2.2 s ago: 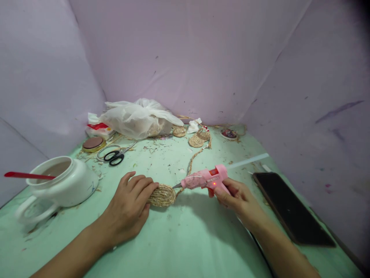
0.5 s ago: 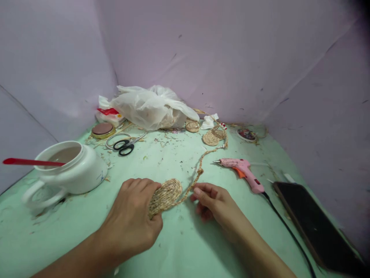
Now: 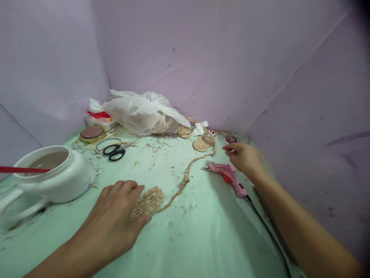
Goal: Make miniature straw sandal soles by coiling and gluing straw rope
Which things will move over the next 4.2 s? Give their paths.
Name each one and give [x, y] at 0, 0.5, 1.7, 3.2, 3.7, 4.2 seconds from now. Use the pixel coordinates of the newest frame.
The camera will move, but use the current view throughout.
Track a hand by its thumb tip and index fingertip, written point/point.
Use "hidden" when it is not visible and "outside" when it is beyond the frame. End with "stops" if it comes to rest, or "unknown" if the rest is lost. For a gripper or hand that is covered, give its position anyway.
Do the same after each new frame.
coiled straw sandal sole: [145, 205] [137, 215] stops
braided straw rope: [188, 168] [193, 147] [182, 156] [180, 156] [174, 179] [176, 124]
left hand: [145, 209]/[146, 192] [183, 159]/[186, 152] [153, 171]/[155, 169] [179, 170]/[173, 169] [190, 170]/[189, 165] unknown

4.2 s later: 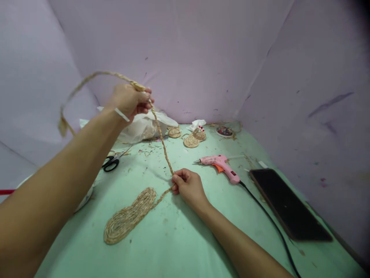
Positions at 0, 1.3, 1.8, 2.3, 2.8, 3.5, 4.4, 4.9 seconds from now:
coiled straw sandal sole: [131, 215] [141, 208] [141, 207] [142, 206] [142, 208] [144, 207] [144, 209] [144, 210]
braided straw rope: [158, 127] [160, 165] [160, 167] [161, 167] [165, 163] [168, 163] [167, 164] [166, 166]
right hand: [173, 177]/[172, 179] [161, 204]/[161, 208] [163, 204]/[163, 208] [164, 199]/[163, 203] [168, 195]/[165, 197] [169, 194]/[165, 199] [167, 198]/[165, 197] [175, 202]/[169, 206]

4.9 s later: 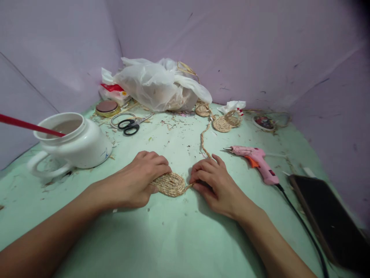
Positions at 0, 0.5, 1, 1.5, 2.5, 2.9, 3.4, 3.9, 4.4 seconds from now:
coiled straw sandal sole: [166, 184] [167, 185] [168, 185] [169, 186] [169, 185] [175, 186] stops
braided straw rope: [202, 142] [201, 142] [206, 141] [209, 142] [189, 147] stops
left hand: [156, 184]/[173, 178] [155, 185]/[173, 180] [156, 183]/[174, 183] [157, 182]/[177, 182] [161, 189]/[173, 182] [172, 197]/[172, 187] [172, 197]/[174, 185] [173, 196]/[176, 184] [177, 203]/[175, 183]
right hand: [198, 184]/[191, 186] [193, 180]/[190, 183] [191, 182]/[193, 179] [195, 181]/[192, 181] [213, 179]/[202, 174] [207, 191]/[195, 179] [200, 187]/[189, 180] [196, 188]/[196, 175] [196, 192]/[190, 189]

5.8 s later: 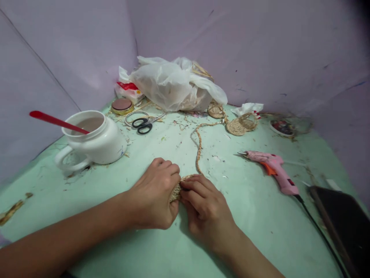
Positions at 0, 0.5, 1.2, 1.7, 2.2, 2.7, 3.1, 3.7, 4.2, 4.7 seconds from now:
coiled straw sandal sole: [177, 191] [178, 187] [185, 181] [186, 178] [187, 178] [187, 176] [179, 189] [179, 189] [189, 190] [190, 192]
left hand: [174, 198]/[177, 193] [175, 196]/[176, 193] [174, 199]/[177, 196] [175, 198]/[178, 196] [177, 197]/[178, 196] [175, 198]/[178, 195] [173, 172]/[173, 155] [169, 168]/[155, 177] [184, 200]/[186, 187] [177, 199]/[193, 189]
right hand: [190, 197]/[177, 199] [189, 196]/[177, 196] [193, 198]/[180, 196] [191, 195]/[180, 193] [192, 197]/[180, 192] [185, 194]/[174, 190] [232, 186]/[225, 180] [230, 175]/[223, 174] [219, 180]/[213, 174] [218, 188]/[208, 175]

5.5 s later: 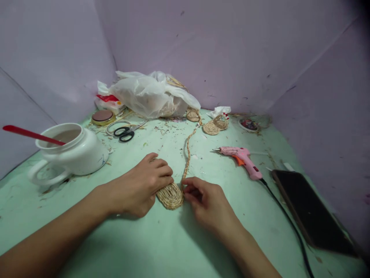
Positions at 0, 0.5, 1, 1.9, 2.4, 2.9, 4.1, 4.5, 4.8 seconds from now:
coiled straw sandal sole: [168, 194] [166, 190] [167, 193] [167, 193] [168, 194] [168, 193] [162, 184] [164, 185] [164, 182]
braided straw rope: [188, 153] [185, 158] [184, 159] [181, 160] [180, 158] [179, 155] [178, 156] [167, 156] [169, 147]
left hand: [151, 194]/[174, 191] [173, 202]/[175, 188] [174, 207]/[174, 191] [172, 208]/[177, 194] [171, 206]/[176, 195] [171, 207]/[176, 196] [147, 162]/[145, 171] [154, 178]/[150, 186] [158, 179]/[158, 174]
right hand: [188, 196]/[179, 187] [184, 202]/[181, 197] [192, 193]/[183, 192] [184, 210]/[191, 213] [186, 203]/[192, 206] [182, 197]/[188, 197] [197, 182]/[188, 182] [185, 189]/[180, 187] [183, 191]/[175, 188]

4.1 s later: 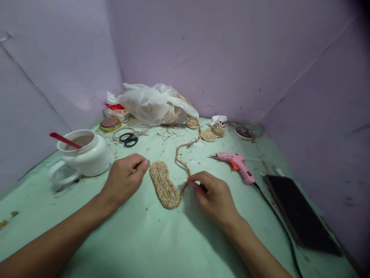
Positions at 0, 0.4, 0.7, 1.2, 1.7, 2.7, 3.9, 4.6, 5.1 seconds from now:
pink hot glue gun: [236, 162] [236, 162] [236, 162] [236, 162] [236, 160] [236, 156] [213, 183] [209, 187] [206, 190]
coiled straw sandal sole: [164, 185] [165, 186] [166, 183] [153, 170] [162, 167] [160, 170] [157, 166] [157, 162] [158, 162]
braided straw rope: [179, 159] [169, 160] [170, 152] [170, 148] stops
left hand: [151, 165]/[149, 173] [156, 179]/[152, 187] [160, 181]/[160, 176] [157, 174]/[154, 167] [161, 174]/[160, 163] [163, 175]/[161, 163] [160, 171]/[158, 159] [160, 168]/[156, 158] [160, 169]/[155, 160]
right hand: [195, 184]/[187, 184] [184, 190]/[180, 189] [182, 192]/[175, 190] [188, 182]/[184, 180] unknown

